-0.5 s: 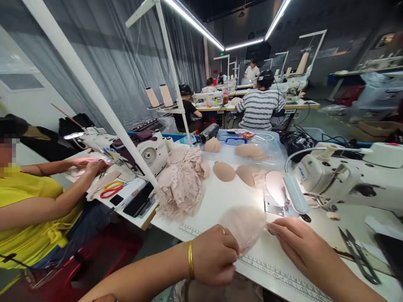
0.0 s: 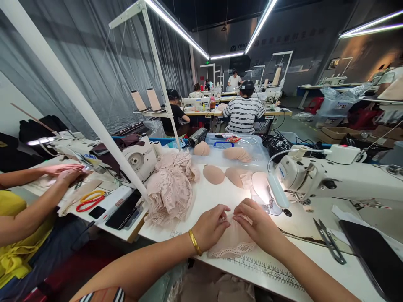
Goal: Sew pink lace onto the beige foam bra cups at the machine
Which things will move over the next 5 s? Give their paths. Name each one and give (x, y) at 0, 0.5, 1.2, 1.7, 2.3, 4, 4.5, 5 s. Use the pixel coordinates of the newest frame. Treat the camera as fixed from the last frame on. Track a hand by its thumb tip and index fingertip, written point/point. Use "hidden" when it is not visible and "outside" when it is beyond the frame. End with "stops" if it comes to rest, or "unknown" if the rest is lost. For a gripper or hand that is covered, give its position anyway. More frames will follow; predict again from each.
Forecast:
pink lace piece: (232, 237) (240, 231) (243, 231) (249, 238) (237, 188) (262, 202) (262, 201) (257, 196)
beige foam bra cup: (237, 176) (237, 176) (234, 175) (241, 235) (237, 198) (261, 211) (262, 210) (259, 204)
left hand: (230, 225)/(230, 207) (228, 184)/(233, 175) (228, 169)/(231, 168) (249, 220)/(247, 214) (237, 210)/(233, 203) unknown
right hand: (236, 214)/(233, 215) (253, 205)/(257, 217) (256, 204)/(257, 214) (260, 206)/(255, 216) (266, 218)/(256, 219) (286, 214)/(283, 220) stops

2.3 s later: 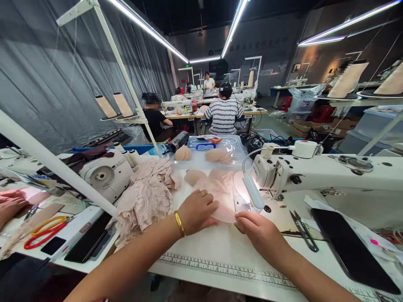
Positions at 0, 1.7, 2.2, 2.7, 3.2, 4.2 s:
pink lace piece: (217, 195) (242, 206) (243, 205) (238, 200) (225, 216) (241, 231)
beige foam bra cup: (220, 203) (246, 212) (246, 210) (243, 204) (235, 224) (242, 231)
right hand: (246, 223)/(236, 226) (265, 214)/(264, 221) (265, 215)/(262, 221) (263, 214)/(261, 221) (242, 230)/(241, 215) (249, 232)/(257, 211)

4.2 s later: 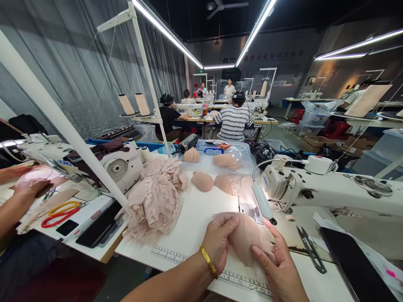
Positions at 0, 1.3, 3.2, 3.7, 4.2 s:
pink lace piece: (247, 238) (266, 256) (264, 242) (261, 230) (257, 224)
beige foam bra cup: (246, 238) (264, 250) (264, 240) (261, 229) (257, 224)
left hand: (240, 217)/(240, 218) (243, 245)/(250, 250) unknown
right hand: (256, 239)/(264, 220) (271, 226)/(259, 231) (278, 229)/(271, 236) (278, 220)/(271, 222) (269, 232)/(263, 224)

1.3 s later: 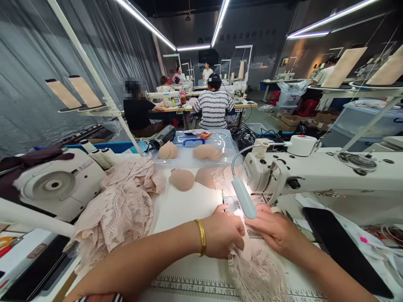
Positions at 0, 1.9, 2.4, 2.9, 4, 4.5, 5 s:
pink lace piece: (253, 258) (251, 239) (247, 227) (242, 222) (240, 216) (240, 210) (239, 209)
beige foam bra cup: (251, 252) (251, 237) (247, 225) (242, 222) (241, 219) (241, 213) (240, 211)
right hand: (256, 222)/(245, 230) (264, 223)/(257, 231) (263, 213)/(256, 215) (255, 230)/(248, 222) (257, 219)/(249, 221) (254, 215)/(245, 206) (259, 215)/(252, 211)

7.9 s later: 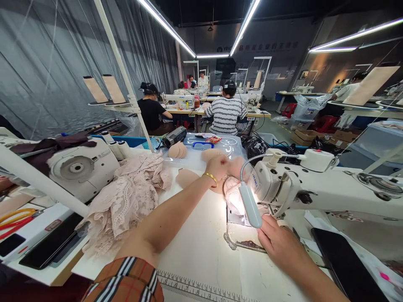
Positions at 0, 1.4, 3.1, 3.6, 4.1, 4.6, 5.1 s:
lace-covered bra cup: (230, 178) (214, 202) hidden hidden hidden hidden hidden
black thread snips: hidden hidden (303, 260) (293, 247) (227, 254) (311, 270) (311, 270)
pink lace piece: hidden hidden hidden (196, 231) (207, 229) (215, 223) (215, 259)
pink lace piece: hidden hidden hidden (156, 271) (162, 287) (157, 241) (157, 241)
left hand: (229, 161)/(228, 165) (237, 218)/(236, 222) unknown
right hand: (261, 227)/(259, 232) (260, 228)/(255, 233) (275, 291)/(266, 273) (296, 254)/(290, 256) (229, 261)/(231, 263) unknown

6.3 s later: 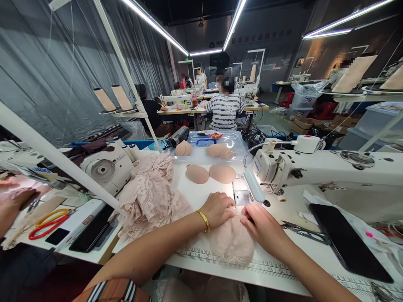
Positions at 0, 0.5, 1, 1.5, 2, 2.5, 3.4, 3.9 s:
pink lace piece: (232, 237) (231, 234) (224, 229) (227, 229) (228, 238) (216, 189) (228, 201) (228, 202)
beige foam bra cup: (222, 174) (222, 174) (225, 173) (220, 193) (225, 232) (219, 197) (234, 202) (234, 203)
left hand: (233, 215)/(233, 209) (235, 209)/(236, 211) (229, 175)/(229, 170) (220, 186)/(218, 180) (241, 234)/(242, 209) (218, 206)/(214, 202) (245, 214)/(236, 214) (248, 214)/(241, 215)
right hand: (244, 216)/(247, 221) (246, 215)/(246, 219) (242, 210)/(242, 210) (252, 201)/(244, 203) (248, 224)/(242, 213) (246, 214)/(237, 215) (261, 215)/(247, 213) (263, 215)/(250, 214)

